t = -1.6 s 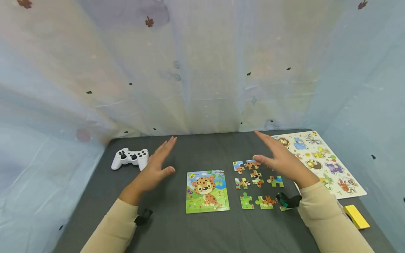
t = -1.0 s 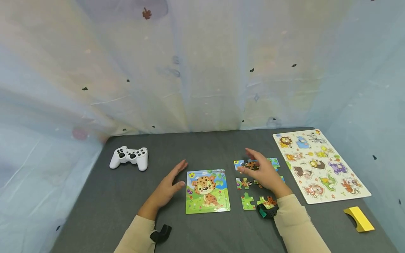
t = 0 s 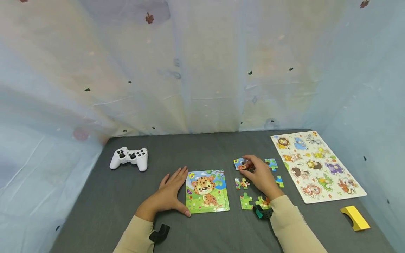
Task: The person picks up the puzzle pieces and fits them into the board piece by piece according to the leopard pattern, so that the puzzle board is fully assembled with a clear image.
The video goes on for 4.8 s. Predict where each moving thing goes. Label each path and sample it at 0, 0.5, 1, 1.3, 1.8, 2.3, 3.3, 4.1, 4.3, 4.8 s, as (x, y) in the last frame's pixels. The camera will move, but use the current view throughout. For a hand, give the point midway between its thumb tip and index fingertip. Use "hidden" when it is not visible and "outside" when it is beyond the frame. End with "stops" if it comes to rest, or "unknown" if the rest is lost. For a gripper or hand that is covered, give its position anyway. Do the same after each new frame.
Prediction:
blue corner puzzle piece with yellow spot: (239, 164) (230, 165) (203, 177) (198, 178) (193, 177) stops
right hand: (239, 165) (229, 165) (201, 178) (199, 182) (192, 192) (190, 191) (235, 155) (260, 152) (253, 158) (253, 162)

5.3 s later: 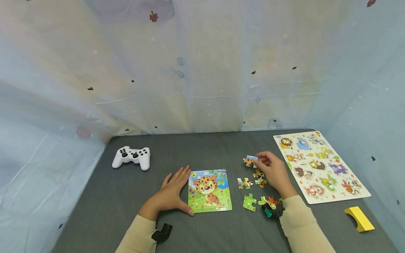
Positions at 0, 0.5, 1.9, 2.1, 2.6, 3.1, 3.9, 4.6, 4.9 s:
leopard forehead puzzle piece: (251, 161) (233, 167) (208, 175) stops
right hand: (252, 160) (234, 165) (200, 190) (201, 192) (200, 192) (206, 179) (263, 149) (279, 148) (271, 153)

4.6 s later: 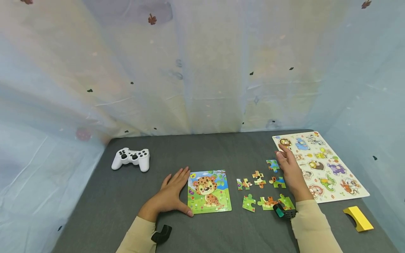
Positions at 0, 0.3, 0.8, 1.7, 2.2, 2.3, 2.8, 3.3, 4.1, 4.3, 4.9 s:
blue and green corner puzzle piece: (273, 164) (273, 164) (270, 166) (263, 164) (244, 170) (240, 171) (223, 178) (219, 176) stops
right hand: (278, 148) (270, 154) (266, 165) (261, 160) (244, 167) (240, 168) (224, 174) (218, 173) (211, 190) (210, 191) (206, 191)

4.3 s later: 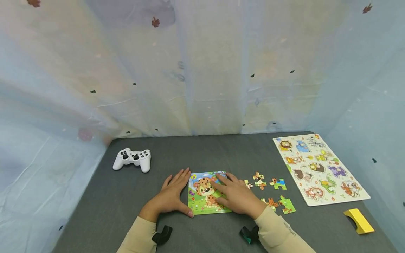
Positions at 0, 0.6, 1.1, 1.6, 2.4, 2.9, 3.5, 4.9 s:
puzzle piece with flowers and leopard cheek: (248, 184) (248, 184) (248, 184) (248, 184) (244, 185) (246, 181) (222, 185) (195, 191)
right hand: (210, 192) (207, 191) (221, 173) (255, 163) (245, 185) (249, 182) (225, 184) (195, 202)

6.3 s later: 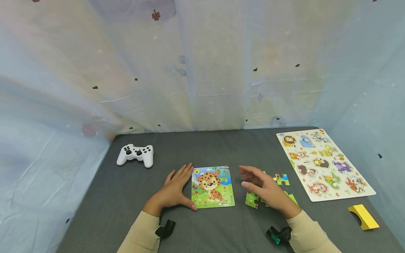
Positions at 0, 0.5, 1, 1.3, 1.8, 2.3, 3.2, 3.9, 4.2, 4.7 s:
leopard muzzle puzzle piece: (262, 177) (262, 177) (262, 177) (262, 176) (263, 177) (261, 175) (219, 184) (211, 184) stops
right hand: (240, 176) (274, 160) (267, 169) (260, 177) (259, 176) (260, 173) (220, 184) (211, 187) (207, 195) (205, 197)

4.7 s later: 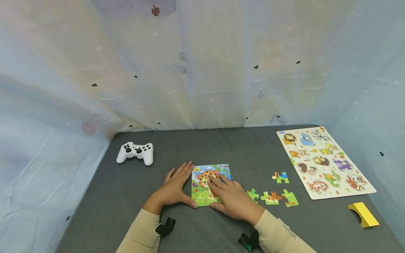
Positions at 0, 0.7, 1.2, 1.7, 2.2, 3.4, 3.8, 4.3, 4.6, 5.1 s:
green grass corner puzzle piece: (253, 195) (253, 195) (253, 195) (253, 195) (251, 195) (205, 195) (199, 197) stops
right hand: (206, 195) (218, 182) (251, 171) (247, 189) (245, 193) (203, 192) (196, 191) (197, 195) (200, 195) (197, 198)

